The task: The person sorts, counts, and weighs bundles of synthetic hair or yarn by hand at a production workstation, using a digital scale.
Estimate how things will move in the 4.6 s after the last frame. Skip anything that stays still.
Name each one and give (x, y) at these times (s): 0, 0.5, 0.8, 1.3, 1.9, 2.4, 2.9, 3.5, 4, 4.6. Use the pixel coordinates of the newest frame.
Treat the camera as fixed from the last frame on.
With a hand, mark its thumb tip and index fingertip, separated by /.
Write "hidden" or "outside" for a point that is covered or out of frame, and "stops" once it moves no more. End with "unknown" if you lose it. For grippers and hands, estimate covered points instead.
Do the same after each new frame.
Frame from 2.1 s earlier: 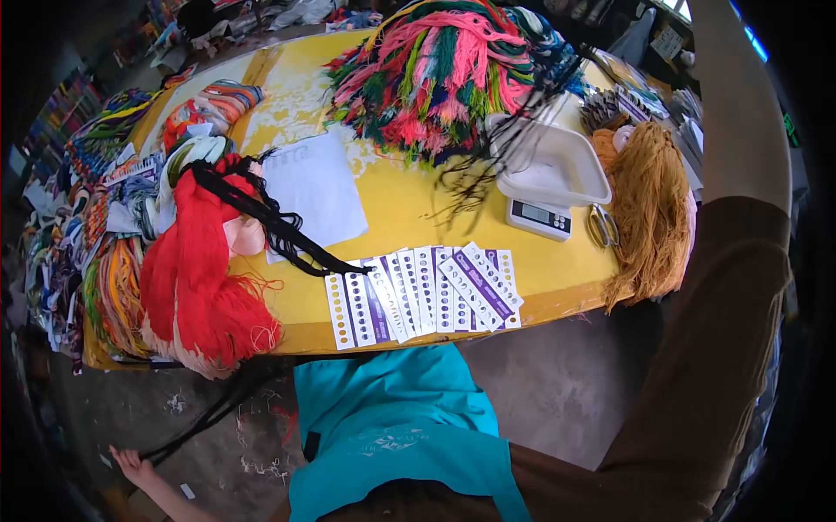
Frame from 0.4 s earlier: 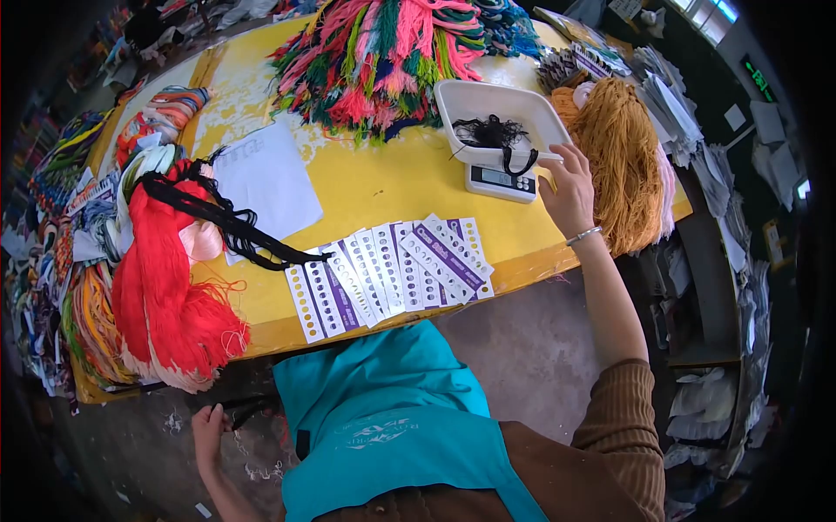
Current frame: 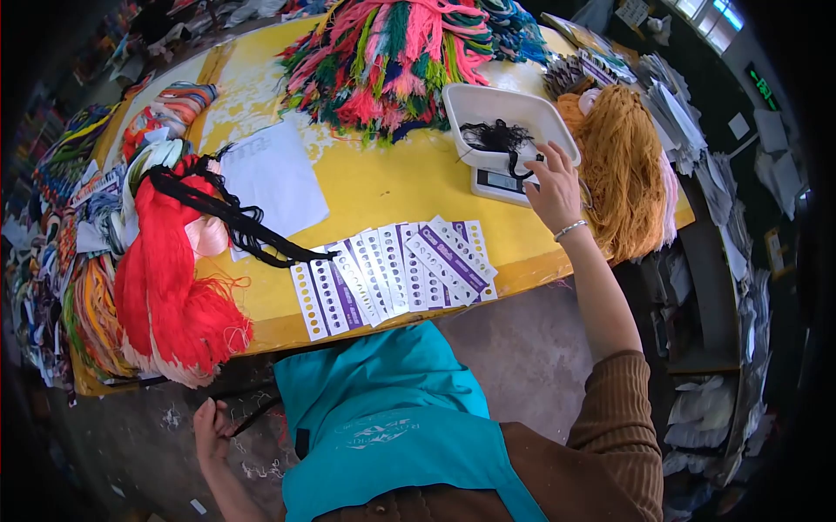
thick black thread hank: (248, 414) (249, 405) (256, 292) (271, 252) (275, 251) (249, 340) (139, 427) (200, 367) (304, 288) (292, 268)
thin black thread bundle: (496, 137) (473, 150) (422, 163) (407, 192) (411, 187) (500, 142) (625, 169) (519, 199) (471, 225) (468, 229)
left hand: (209, 400)/(222, 411) (181, 383)/(195, 363) (295, 284)/(324, 282) (318, 237)/(336, 221) (319, 231)/(332, 223) (178, 258)/(180, 260) unknown
right hand: (533, 184)/(531, 168) (472, 137)/(473, 147) (323, 182)/(316, 195) (339, 231)/(334, 245) (345, 224)/(339, 233) (584, 93)/(580, 97) (731, 112)/(728, 110) (423, 208)/(418, 209) (364, 271)/(363, 269) (364, 237)/(362, 234)

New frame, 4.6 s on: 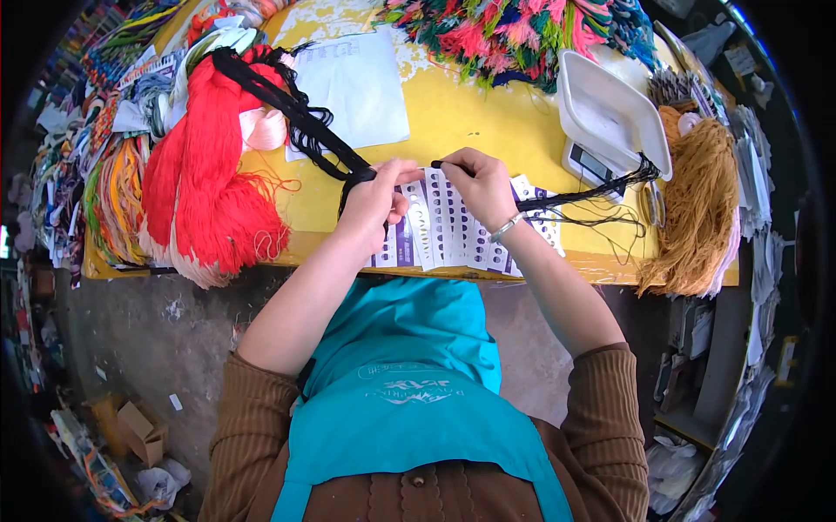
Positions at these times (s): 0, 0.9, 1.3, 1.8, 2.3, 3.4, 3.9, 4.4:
thick black thread hank: (355, 183) (389, 172) (393, 163) (353, 165) (384, 172) (213, 231) (306, 210) (225, 197)
thin black thread bundle: (555, 201) (554, 201) (553, 198) (541, 199) (537, 199) (326, 205) (370, 189) (342, 194)
white and purple thread organizer card: (440, 222) (445, 220) (450, 221) (444, 222) (454, 230) (446, 232) (449, 231) (454, 237)
left hand: (400, 161)/(415, 171) (427, 175)/(431, 165) (434, 176)/(440, 179) (392, 164)/(397, 179) (434, 176)/(433, 197) (240, 202)/(245, 201) (342, 196)/(333, 193) (272, 188)/(273, 191)
right hand: (445, 171)/(443, 168) (448, 178)/(451, 174) (449, 178)/(451, 172) (440, 184)/(443, 176) (432, 169)/(443, 169) (438, 191)/(440, 174) (437, 187)/(437, 180) (429, 192)/(436, 177)

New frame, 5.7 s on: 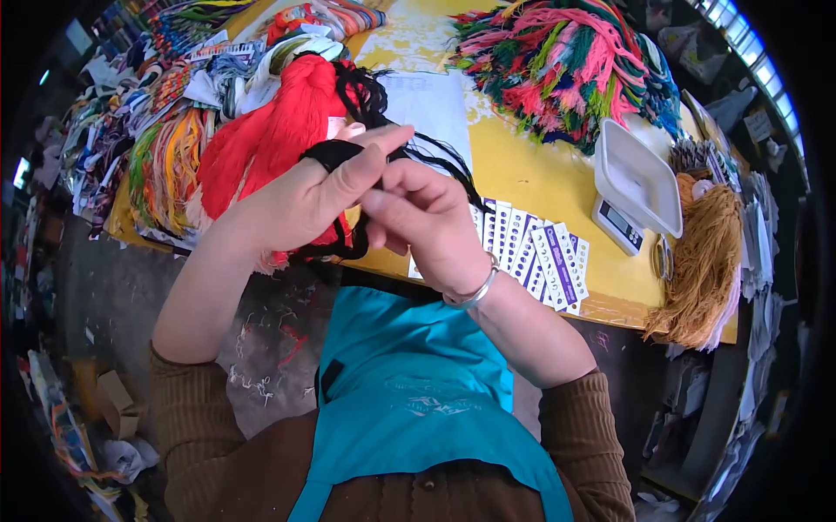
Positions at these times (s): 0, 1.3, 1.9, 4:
thick black thread hank: (333, 157) (382, 187) (380, 187) (238, 367)
left hand: (366, 152)/(402, 137) (390, 188)/(401, 197) (389, 193)/(398, 187) (219, 364)/(221, 372)
right hand: (374, 199)/(361, 189) (405, 197)/(401, 205) (406, 198)/(408, 212) (715, 109)/(715, 102)

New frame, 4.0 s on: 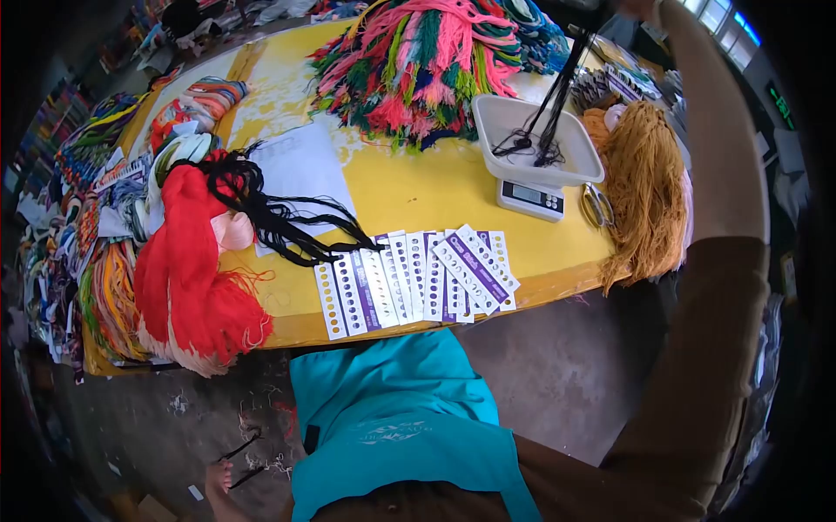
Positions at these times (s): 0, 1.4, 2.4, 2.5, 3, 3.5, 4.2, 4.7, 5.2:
thick black thread hank: (242, 457) (271, 419) (230, 274) (246, 252) (248, 254) (248, 254) (257, 250) (261, 249) (264, 248)
thin black thread bundle: (551, 117) (532, 154) (324, 183) (312, 220) (320, 236) (302, 218) (318, 207) stops
left hand: (225, 460)/(230, 466) (252, 403)/(253, 416) (268, 263)/(292, 254) (285, 244)/(302, 232) (288, 247)/(289, 208) (288, 237)/(286, 207) (292, 232)/(290, 211) (298, 229)/(294, 208) (306, 230)/(300, 205)
right hand: (584, 31)/(582, 24) (562, 195)/(566, 176) (247, 165)/(244, 196) (255, 215)/(260, 242) (308, 246)/(309, 258) (312, 226)/(312, 240) (325, 214)/(332, 225) (318, 227)/(328, 230) (323, 226)/(331, 230)

